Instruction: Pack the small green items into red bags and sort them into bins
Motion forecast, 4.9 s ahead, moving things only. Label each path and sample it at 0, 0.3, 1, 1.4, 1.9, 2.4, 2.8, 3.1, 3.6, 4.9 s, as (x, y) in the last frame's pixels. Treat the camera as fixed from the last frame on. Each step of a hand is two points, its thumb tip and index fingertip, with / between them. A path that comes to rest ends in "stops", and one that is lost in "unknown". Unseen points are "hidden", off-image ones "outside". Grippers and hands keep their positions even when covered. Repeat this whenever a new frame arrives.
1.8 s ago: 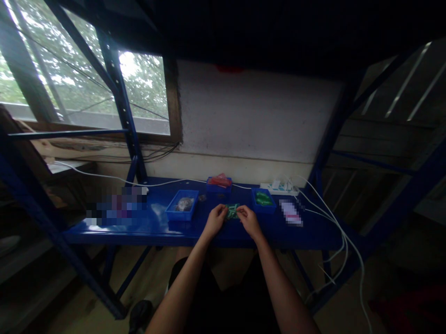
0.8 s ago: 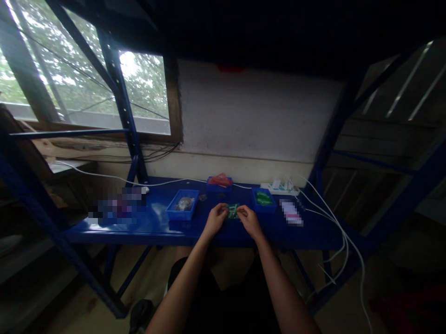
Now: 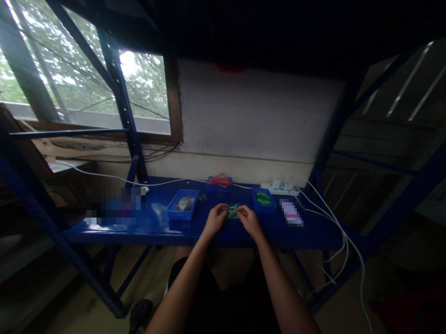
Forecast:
left hand: (228, 210)/(229, 207) (228, 210)/(229, 207) (228, 210)/(229, 209) (228, 210)/(229, 210) (228, 210)/(229, 210) (227, 208)/(229, 209) (227, 211)/(230, 208) (229, 218)/(231, 212) (231, 225)/(234, 220) (227, 213)/(229, 214)
right hand: (237, 212)/(236, 211) (237, 212)/(236, 211) (238, 211)/(240, 202) (237, 211)/(237, 205) (238, 211)/(237, 205) (237, 210)/(237, 211) (241, 207)/(238, 208) (236, 211)/(236, 211) (235, 216)/(231, 217) (240, 214)/(234, 211)

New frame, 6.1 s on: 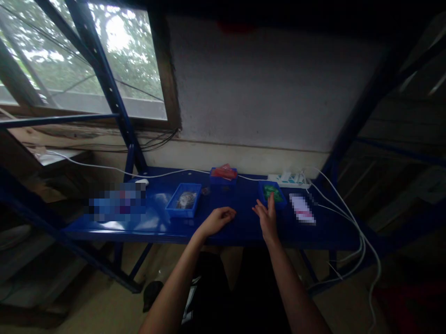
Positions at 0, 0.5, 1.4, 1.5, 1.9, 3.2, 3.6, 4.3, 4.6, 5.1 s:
small clear plastic bag: (225, 189) (225, 189) (233, 212) (233, 212) (232, 212) (233, 214) (233, 213) (234, 215) (234, 214) (235, 218)
left hand: (234, 215)/(237, 216) (230, 216)/(235, 215) (231, 214)/(232, 206) (230, 213)/(233, 214) (230, 213)/(232, 217) stops
right hand: (257, 203)/(272, 190) (229, 201)/(227, 194) (240, 213)/(235, 206) (237, 213)/(234, 206) (234, 215)/(233, 214) (233, 216)/(233, 217) (234, 215)/(234, 217) stops

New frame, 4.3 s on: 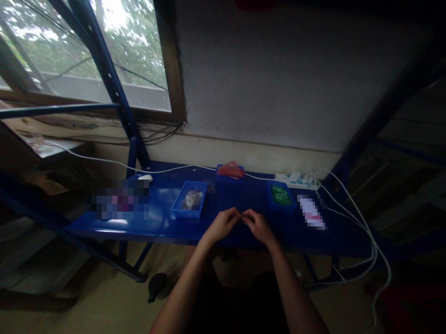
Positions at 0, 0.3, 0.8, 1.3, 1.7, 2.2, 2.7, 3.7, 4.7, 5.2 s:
small clear plastic bag: (242, 216) (241, 216) (243, 220) (244, 223) stops

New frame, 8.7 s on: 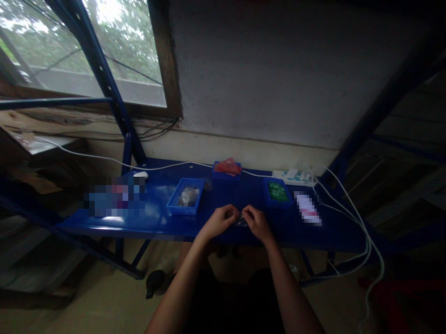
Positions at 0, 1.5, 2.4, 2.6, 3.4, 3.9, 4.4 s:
small clear plastic bag: (241, 221) (240, 222) (239, 222) (241, 219) (240, 214) (239, 207) (238, 207)
left hand: (238, 214)/(238, 216) (237, 215)/(236, 219) (235, 216)/(237, 220) (237, 214)/(239, 217) (237, 212)/(239, 214) (234, 207)/(235, 200) (238, 212)/(237, 215)

